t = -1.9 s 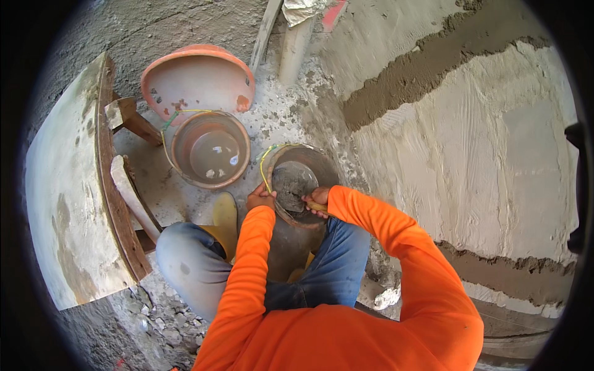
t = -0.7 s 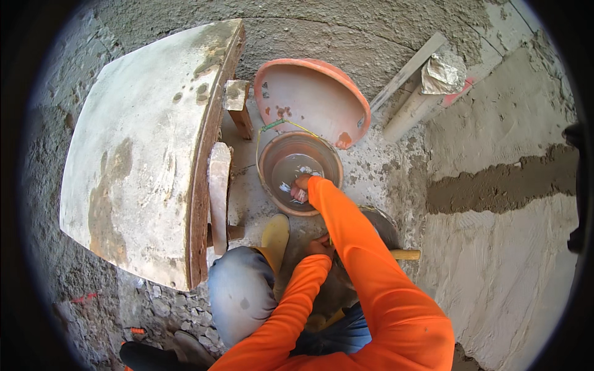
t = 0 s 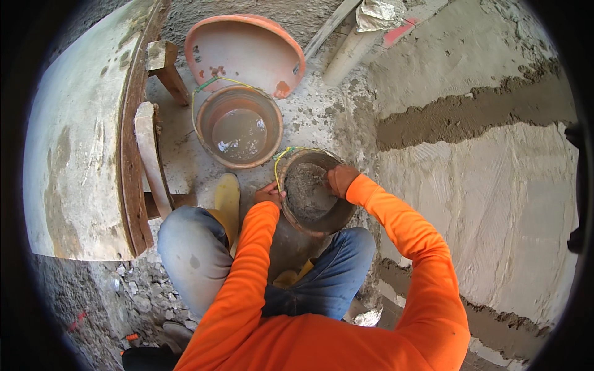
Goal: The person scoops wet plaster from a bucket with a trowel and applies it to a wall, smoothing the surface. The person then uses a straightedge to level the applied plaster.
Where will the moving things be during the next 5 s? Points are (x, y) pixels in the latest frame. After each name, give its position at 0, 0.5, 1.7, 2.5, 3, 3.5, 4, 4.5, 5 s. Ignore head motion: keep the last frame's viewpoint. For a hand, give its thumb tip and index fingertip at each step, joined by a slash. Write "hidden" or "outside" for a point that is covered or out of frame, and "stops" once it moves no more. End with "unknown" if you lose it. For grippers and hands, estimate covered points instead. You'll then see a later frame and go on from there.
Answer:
trowel with wooden handle: (321, 187) (332, 173) (321, 207) (316, 202) (318, 180) (309, 189) (316, 209) (314, 208) (331, 202)
left hand: (282, 193)/(278, 182) (284, 193)/(279, 181) (285, 192)/(279, 180) (278, 189)/(272, 179) (273, 185)/(266, 175) (279, 184)/(274, 175) (284, 188)/(282, 170) (284, 187)/(280, 168) (294, 192)/(294, 171)
right hand: (331, 184)/(332, 183) (343, 175)/(346, 175) (327, 207)/(333, 211) (336, 208)/(329, 208) (331, 195)/(323, 191) (329, 196)/(317, 191) (319, 214)/(324, 216) (327, 211)/(330, 210) (347, 213)/(350, 205)

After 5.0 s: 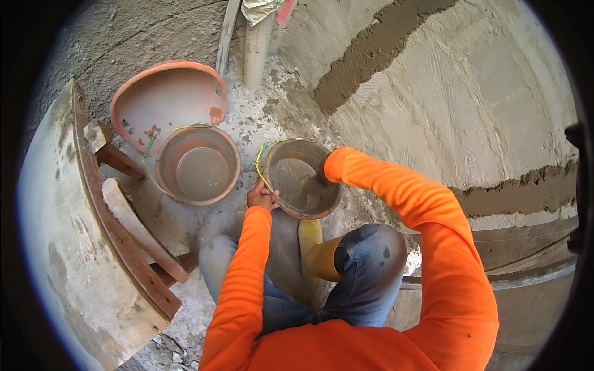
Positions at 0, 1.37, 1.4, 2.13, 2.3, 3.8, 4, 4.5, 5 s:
plaster bucket with yellow wire handle: (302, 179) (318, 178) (319, 177) (323, 179) (325, 179) (309, 183) (310, 187) (306, 181) (299, 178)
trowel with wooden handle: (314, 184) (336, 181) (331, 191) (333, 183) (326, 200) (305, 196) (335, 185) (310, 203) (319, 174)
left hand: (277, 194)/(266, 177) (297, 180)/(293, 161) (298, 181)/(294, 163) (302, 181)/(299, 164) (305, 180)/(303, 163) (283, 161)/(278, 159) (288, 163)/(283, 159) (277, 159)/(272, 158) (266, 158)/(262, 159)
right hand: (333, 183)/(331, 176) (345, 187)/(350, 188) (341, 191)/(345, 193) (334, 199)/(337, 199) (338, 204)/(336, 202) (325, 206)/(329, 206) (348, 193)/(352, 193) (326, 216)/(333, 217) (332, 189)/(340, 189)

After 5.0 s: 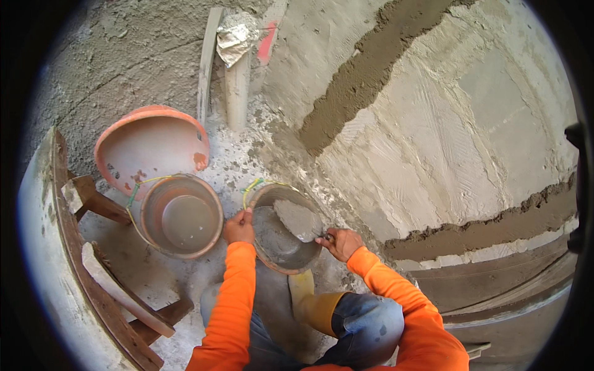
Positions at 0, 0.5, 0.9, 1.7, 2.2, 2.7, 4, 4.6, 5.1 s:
plaster bucket with yellow wire handle: (285, 228) (280, 228) (293, 229) (287, 227) (286, 227) (284, 226) (297, 233) stops
trowel with wooden handle: (304, 224) (325, 187) (320, 222) (309, 222) (354, 148) (360, 152) (311, 244) (301, 229) (297, 253)
left hand: (249, 209)/(246, 209) (245, 211)/(241, 210) (267, 215)/(261, 207) (253, 211)/(249, 208) (253, 212)/(248, 208) (252, 211)/(247, 208) (275, 217)/(269, 208) (264, 215)/(260, 208) (266, 216)/(261, 210)
right hand: (318, 239)/(328, 237) (338, 191)/(343, 199) (338, 229)/(346, 230) (326, 242)/(336, 242) (360, 168)/(366, 176) (366, 170)/(373, 178) (321, 261)/(329, 257) (322, 236)/(324, 232) (314, 266)/(321, 263)

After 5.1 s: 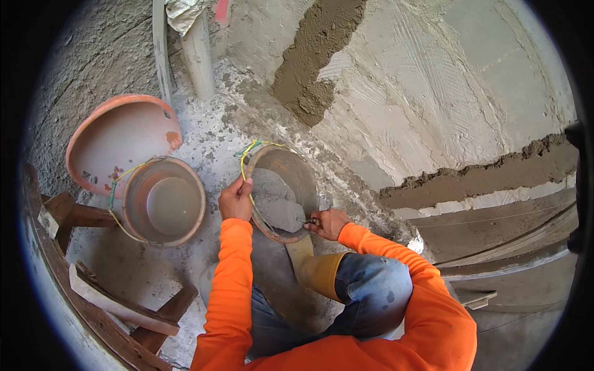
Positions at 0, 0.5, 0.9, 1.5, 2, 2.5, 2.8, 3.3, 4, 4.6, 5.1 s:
plaster bucket with yellow wire handle: (280, 193) (268, 194) (271, 192) (278, 193) (269, 192) (286, 194) (292, 201) (277, 191) (272, 191) (282, 195) (269, 192)
trowel with wooden handle: (289, 216) (294, 191) (333, 148) (291, 208) (337, 150) (303, 204) (309, 205) (296, 200) (344, 166) (292, 205) (350, 171)
left hand: (249, 182)/(243, 177) (227, 186)/(223, 183) (234, 184)/(229, 181) (244, 179)/(238, 173) (228, 181)/(222, 177) (270, 184)/(265, 175) (285, 192)/(278, 180) (241, 182)/(236, 176) (236, 183)/(231, 178) (255, 182)/(248, 174) (227, 181)/(222, 176)
right hand: (309, 227)/(315, 222) (326, 202)/(333, 204) (348, 166)/(356, 169) (309, 220)/(321, 217) (356, 159)/(360, 168) (324, 207)/(329, 206) (329, 208)/(333, 207) (313, 217)/(325, 215) (358, 183)/(366, 186) (312, 218)/(321, 217) (368, 181)/(374, 187)

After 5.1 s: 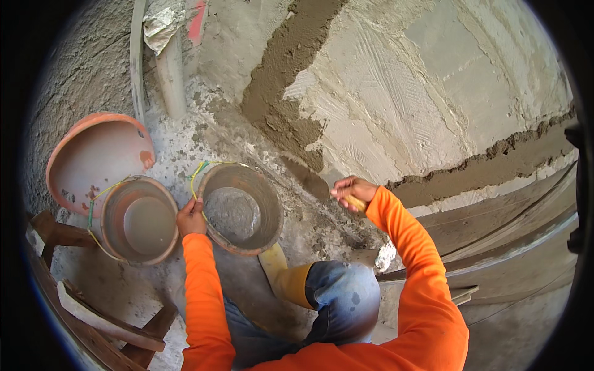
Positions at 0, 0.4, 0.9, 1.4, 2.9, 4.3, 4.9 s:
plaster bucket with yellow wire handle: (239, 209) (256, 208) (265, 217) (241, 207) stops
trowel with wooden handle: (316, 185) (294, 203) (279, 233) (270, 201) (306, 136) (268, 207) (340, 123)
left hand: (199, 199)/(194, 195) (230, 198)/(224, 190) (260, 207)/(254, 196) (204, 196)/(199, 194) (205, 196)/(200, 194) (208, 198)/(201, 193) (203, 199)/(197, 195)
right hand: (334, 193)/(340, 199) (312, 211)/(320, 208) (292, 235)/(299, 231) (296, 219)/(309, 216) (329, 151)/(337, 157) (294, 224)/(305, 220) (355, 144)/(363, 152)

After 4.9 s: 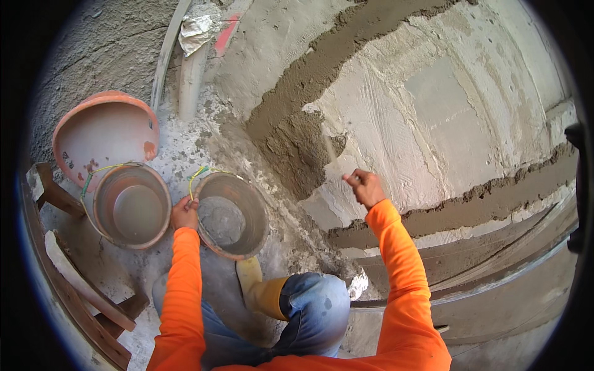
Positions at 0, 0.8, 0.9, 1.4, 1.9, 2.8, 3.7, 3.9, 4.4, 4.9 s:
plaster bucket with yellow wire handle: (230, 215) (228, 216) (228, 216) (244, 219) (251, 230) (229, 216) (253, 230) (251, 224) (233, 218) (238, 218)
trowel with wooden handle: (334, 156) (318, 161) (286, 176) (265, 219) (248, 253) (323, 213) (248, 252) (251, 238) (300, 229) (311, 212)
left hand: (196, 201)/(191, 195) (194, 201)/(189, 196) (193, 201)/(188, 196) (221, 204)/(216, 196) (246, 221)/(242, 210) (194, 204)/(190, 199) (243, 220)/(239, 206) (232, 211)/(227, 200) (200, 200)/(196, 192) (206, 200)/(202, 191)
right hand: (344, 177)/(349, 185) (335, 187)/(346, 185) (308, 196)/(312, 199) (278, 228)/(284, 226) (262, 260)/(268, 257) (325, 226)/(325, 232) (264, 259)/(266, 255) (267, 253)/(274, 252) (320, 246)/(324, 248) (323, 222)/(329, 224)

